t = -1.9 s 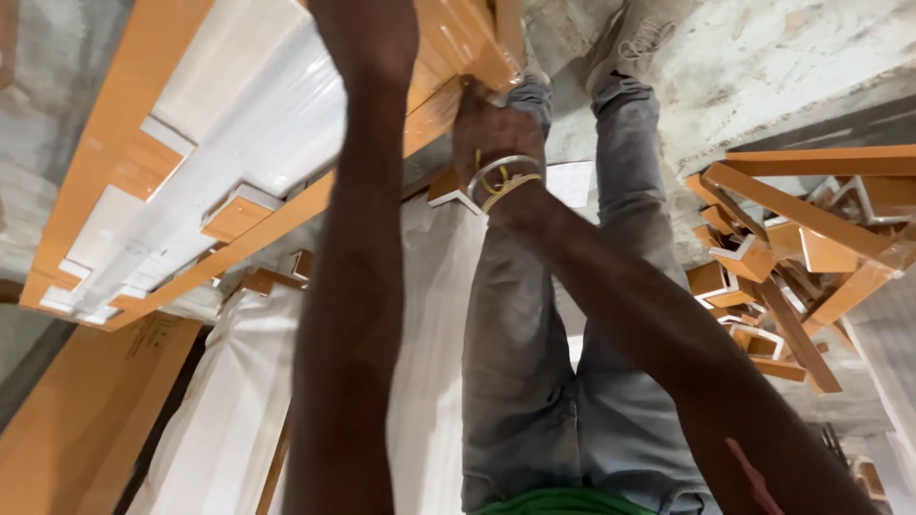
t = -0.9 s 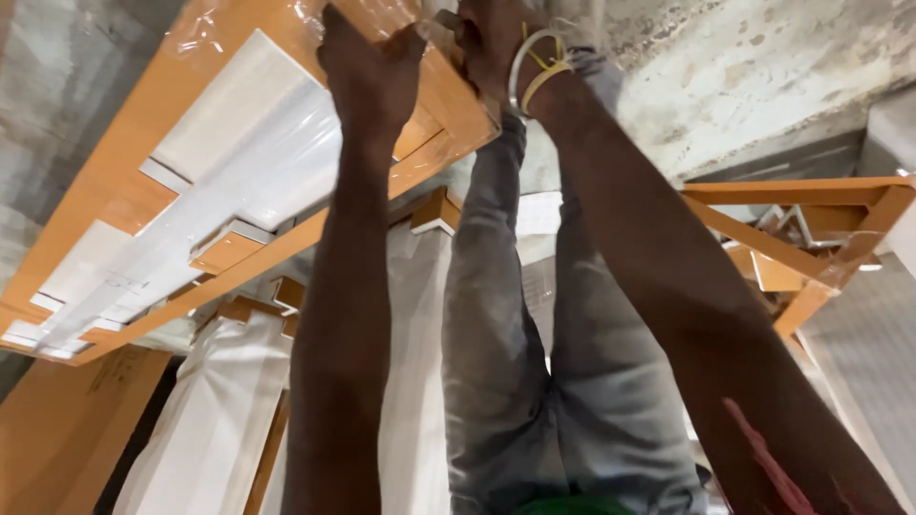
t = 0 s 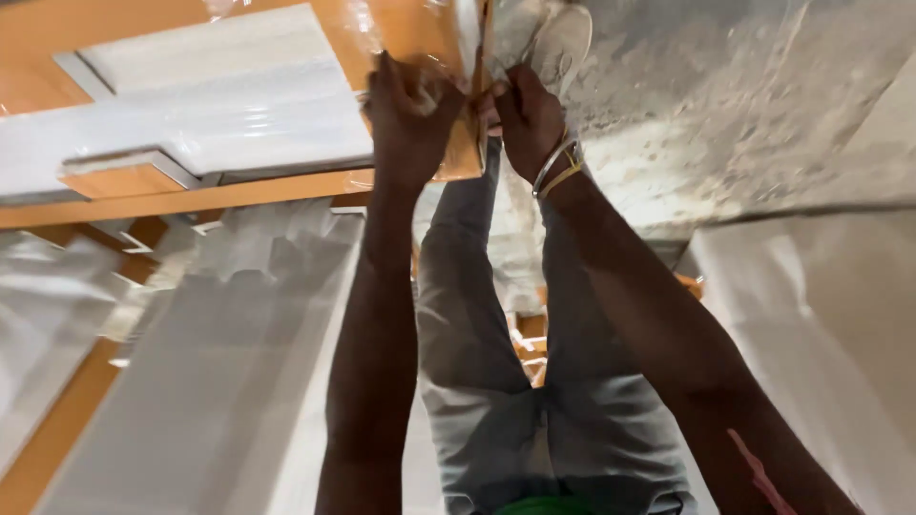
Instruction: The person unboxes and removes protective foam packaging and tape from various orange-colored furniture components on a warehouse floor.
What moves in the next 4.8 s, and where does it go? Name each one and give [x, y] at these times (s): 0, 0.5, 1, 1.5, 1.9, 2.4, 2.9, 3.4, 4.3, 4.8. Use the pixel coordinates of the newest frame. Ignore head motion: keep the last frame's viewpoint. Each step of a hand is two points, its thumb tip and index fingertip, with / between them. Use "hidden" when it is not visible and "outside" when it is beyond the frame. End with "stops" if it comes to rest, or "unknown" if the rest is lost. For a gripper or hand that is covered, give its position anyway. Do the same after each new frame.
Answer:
small metal cutter blade: [498, 72] [477, 78] [440, 90] [415, 135] [420, 124] [424, 124] [423, 163] [421, 165] [567, 159] [514, 197]
short orange cardboard edge protector: [437, 57] [425, 97] [437, 93] [471, 52] [471, 50] [484, 48] [458, 92] [644, 52] hidden hidden
long orange cardboard edge protector: [129, 206] [129, 206] [129, 206] [129, 206] [129, 206] [129, 206] [129, 206] [129, 206] [258, 231] [236, 248]
left hand: [457, 93]/[407, 57] [404, 150]/[359, 129] [446, 153]/[431, 151] [481, 158]/[472, 135] [489, 155]/[480, 125] [494, 176]/[478, 148] [482, 179]/[462, 153] [640, 202]/[620, 189] [394, 164]/[409, 169] [407, 200]/[408, 195]
right hand: [494, 88]/[490, 93] [482, 87]/[482, 99] [459, 89]/[461, 93] [419, 159]/[434, 143] [420, 144]/[430, 119] [432, 149]/[432, 114] [424, 174]/[448, 182] [428, 183]/[446, 193] [567, 174]/[573, 181] [519, 204]/[530, 212]

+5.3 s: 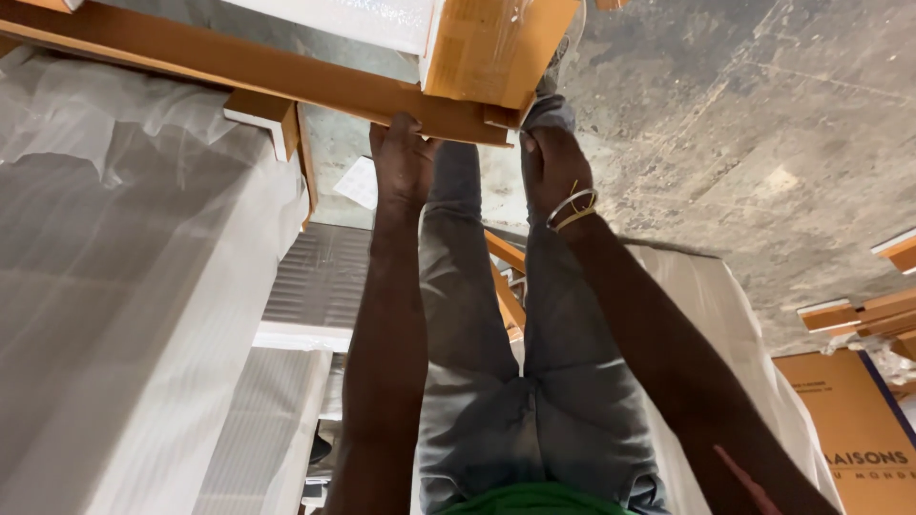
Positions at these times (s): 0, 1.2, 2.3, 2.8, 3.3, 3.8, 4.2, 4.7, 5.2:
small metal cutter blade: [517, 137] [539, 133] [501, 166] [501, 175] [508, 178] [473, 113] [578, 148] [655, 103] hidden
long orange cardboard edge protector: [215, 60] [242, 87] [219, 93] [225, 94] [226, 89] [198, 144] [195, 93] [132, 69] outside
left hand: [413, 113]/[412, 95] [407, 128]/[405, 114] [421, 145]/[430, 137] [420, 145]/[428, 134] [418, 141]/[429, 131] [394, 193]/[419, 187] [429, 132]/[445, 138] [406, 114]/[384, 138] [450, 34]/[452, 32]
right hand: [531, 140]/[531, 134] [534, 144]/[543, 157] [499, 162]/[502, 167] [492, 149]/[485, 149] [496, 168]/[493, 141] [492, 107]/[497, 133] [586, 145]/[588, 168] [661, 107]/[654, 132] outside/[715, 5]

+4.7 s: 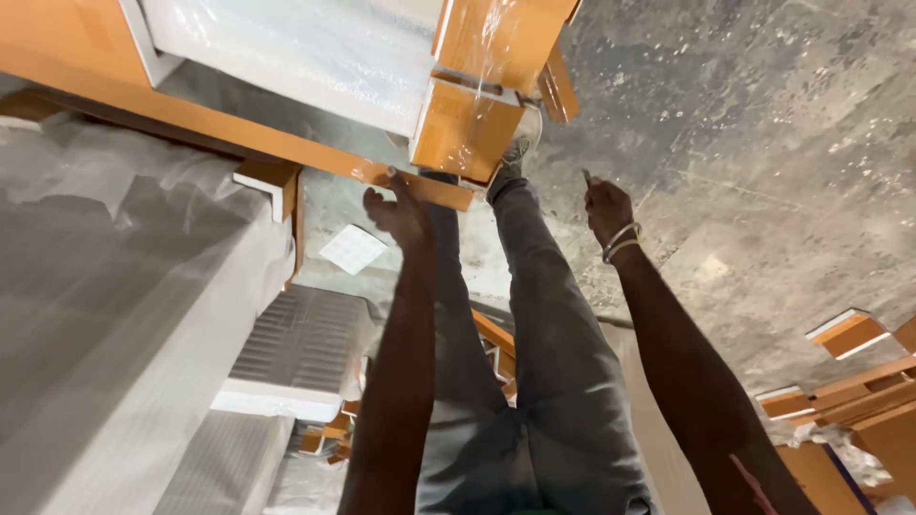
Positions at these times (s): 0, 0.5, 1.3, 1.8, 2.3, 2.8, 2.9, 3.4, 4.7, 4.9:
small metal cutter blade: [587, 177] hidden hidden outside outside outside outside outside outside outside
long orange cardboard edge protector: [186, 117] outside stops
left hand: [393, 170]/[373, 191] [429, 108]/[430, 109] outside outside outside outside outside outside outside outside
right hand: [592, 180]/[588, 199] [614, 98]/[610, 106] outside outside outside outside outside outside outside [637, 8]/[633, 17]

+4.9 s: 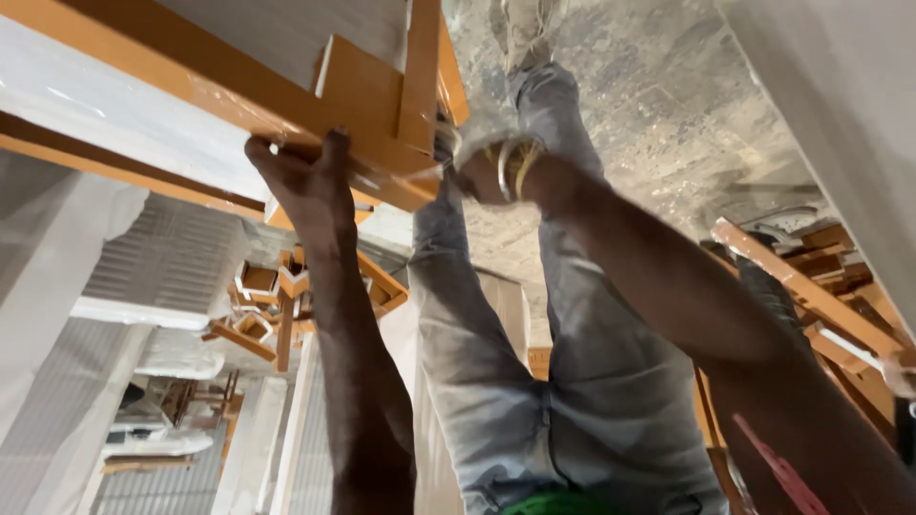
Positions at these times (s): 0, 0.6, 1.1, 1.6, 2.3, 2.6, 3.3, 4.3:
small metal cutter blade: [415, 140] [391, 125] [465, 147] [623, 84] outside outside outside outside
long orange cardboard edge protector: [129, 46] [115, 43] [83, 33] outside outside outside outside outside
left hand: [340, 133]/[284, 131] [330, 138]/[274, 130] [334, 134]/[276, 132] [326, 115]/[273, 134] [272, 111]/[247, 118] outside outside outside
right hand: [470, 190]/[469, 190] [405, 123]/[399, 118] [485, 151]/[493, 147] [623, 98]/[636, 101] outside outside outside outside

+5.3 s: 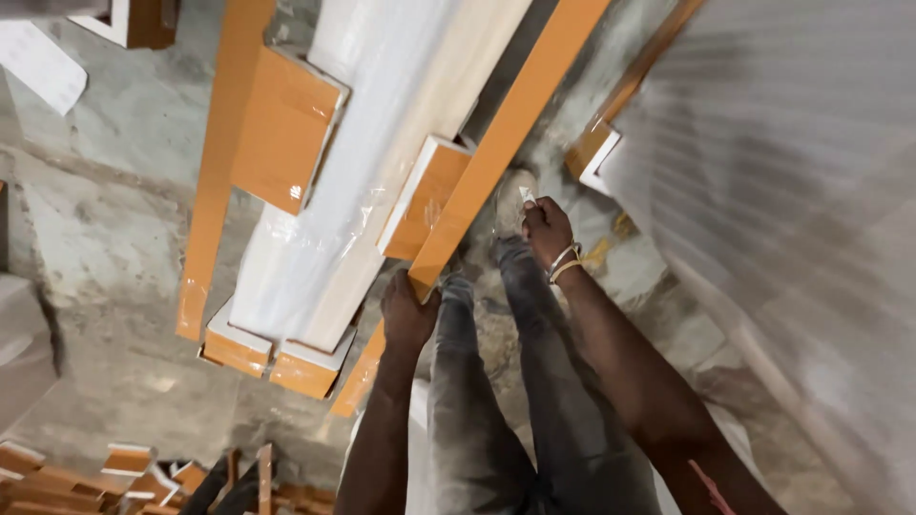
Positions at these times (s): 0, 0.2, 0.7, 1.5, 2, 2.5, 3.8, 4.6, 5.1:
small metal cutter blade: [527, 196] [538, 178] hidden hidden outside outside hidden outside hidden
long orange cardboard edge protector: [532, 86] [569, 36] outside outside outside outside outside outside outside
left hand: [438, 291]/[413, 277] [440, 306]/[415, 292] [431, 298]/[400, 281] outside outside outside outside outside outside
right hand: [526, 205]/[524, 213] [535, 183]/[534, 198] [516, 116]/[522, 132] [556, 92]/[543, 99] outside outside outside outside unknown

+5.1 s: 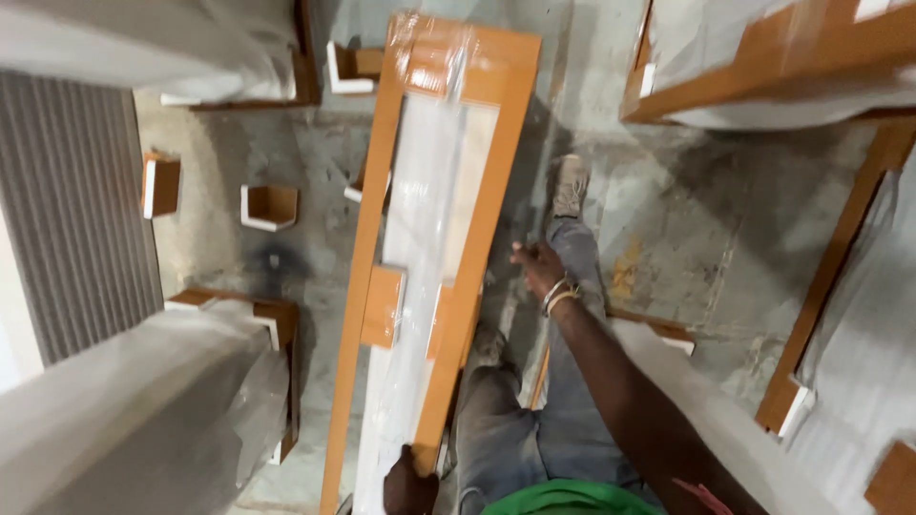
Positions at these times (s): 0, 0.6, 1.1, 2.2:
small metal cutter blade: [548, 213] [560, 61] [552, 56] hidden
long orange cardboard edge protector: [468, 286] [484, 208] [488, 173] [510, 185]
left hand: [432, 472]/[413, 446] [506, 201]/[471, 185] [522, 145]/[499, 132] [539, 169]/[512, 169]
right hand: [516, 244]/[527, 255] [559, 66]/[554, 78] [553, 63]/[553, 65] [576, 57]/[579, 67]

